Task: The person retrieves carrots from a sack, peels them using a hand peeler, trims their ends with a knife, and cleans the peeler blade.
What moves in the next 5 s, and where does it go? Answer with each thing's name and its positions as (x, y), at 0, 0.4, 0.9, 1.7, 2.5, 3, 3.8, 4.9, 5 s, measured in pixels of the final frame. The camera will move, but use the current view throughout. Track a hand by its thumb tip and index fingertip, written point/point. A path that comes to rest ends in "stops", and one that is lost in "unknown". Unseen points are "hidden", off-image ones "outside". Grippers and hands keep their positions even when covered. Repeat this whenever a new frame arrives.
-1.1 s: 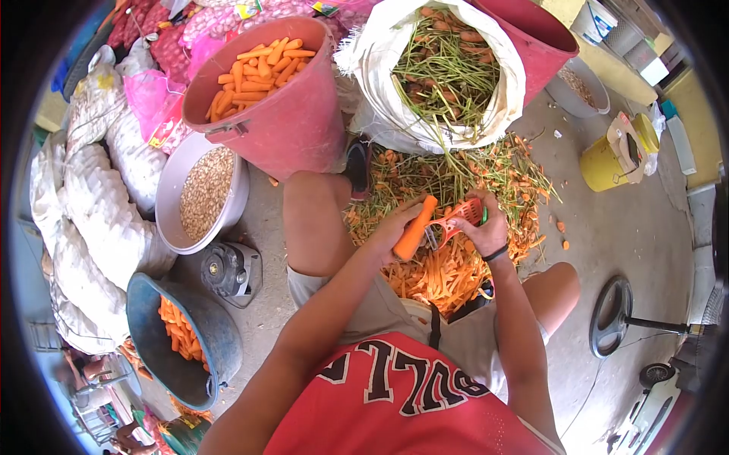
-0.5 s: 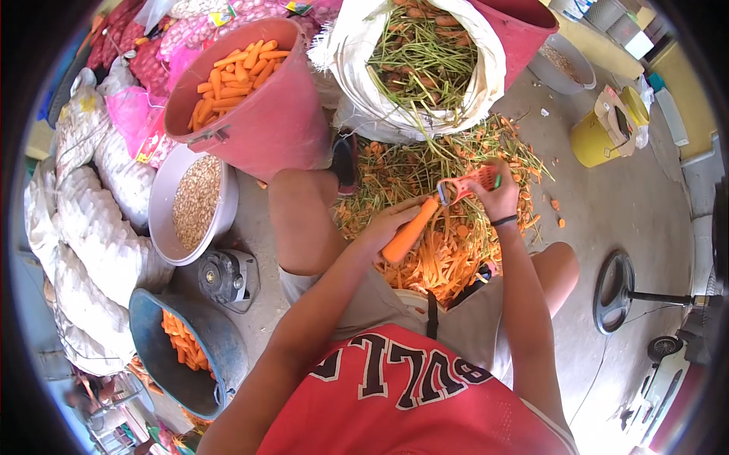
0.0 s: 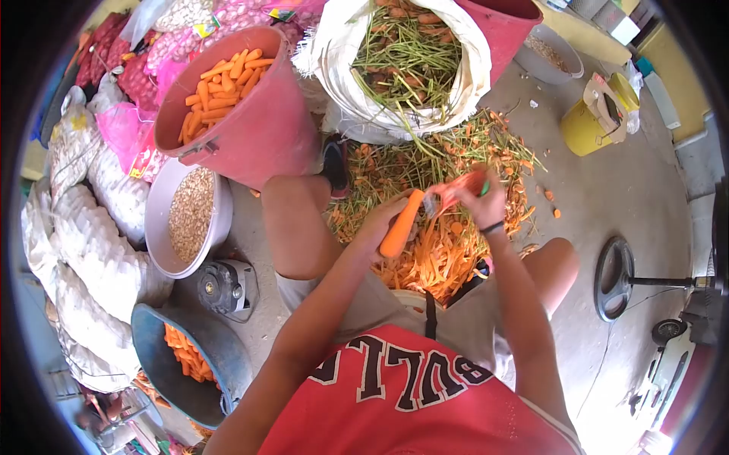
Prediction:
large orange carrot: (402, 225) (402, 227) (401, 224) (403, 226) (399, 217) (393, 211) (399, 211) hidden hidden
orange plastic peeler: (454, 191) (454, 193) (421, 224) (419, 232) (448, 207) (402, 237) hidden (394, 153) (435, 191)
green-handled knife: (485, 188) (485, 189) (448, 222) (447, 224) (471, 202) (421, 221) (423, 229) (465, 189) (466, 188)
left hand: (406, 203)/(416, 197) (408, 204)/(419, 200) (405, 197)/(415, 191) (410, 201)/(420, 198) (400, 188)/(410, 196) (375, 180)/(387, 191) (382, 183)/(389, 198) (342, 132)/(365, 123) (400, 167)/(415, 162)
right hand: (448, 188)/(472, 168) (449, 189)/(474, 168) (415, 234)/(433, 199) (415, 235)/(435, 198) (444, 204)/(463, 191) (402, 242)/(424, 221) (404, 232)/(423, 229) (460, 185)/(457, 170) (463, 185)/(459, 168)

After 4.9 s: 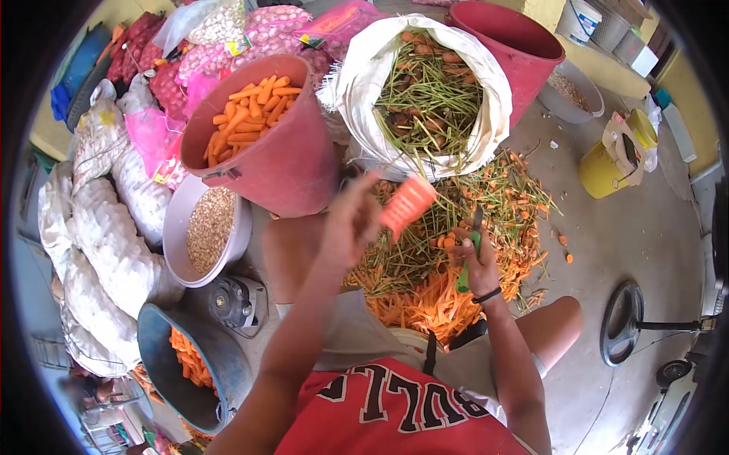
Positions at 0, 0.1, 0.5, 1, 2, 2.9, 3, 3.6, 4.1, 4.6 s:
orange plastic peeler: (404, 207) (441, 245) (474, 246) (483, 253) (447, 272) (431, 267) (424, 270) (463, 238) (423, 276) (465, 239)
green-handled knife: (473, 241) (474, 241) (514, 234) (514, 234) (465, 251) (459, 257) (452, 264) (495, 234) (446, 278) (495, 235)
smaller orange carrot: hidden hidden hidden hidden (411, 248) (403, 260) (410, 261) (410, 279) (406, 269) (408, 279)
left hand: (355, 184)/(379, 175) (409, 221)/(425, 215) (465, 228)/(474, 222) (435, 143)/(432, 143) (416, 238)/(419, 231) (404, 240)/(414, 233) (409, 243)/(418, 234) (414, 258)/(424, 250) (410, 248)/(420, 240) (412, 261)/(424, 255)
right hand: (468, 238)/(467, 221) (470, 238)/(469, 220) (499, 232)/(495, 221) (503, 231)/(502, 223) (459, 254)/(458, 241) (427, 266)/(449, 237) (423, 270)/(446, 241) (466, 230)/(493, 219) (426, 272)/(449, 248) (468, 232)/(495, 221)

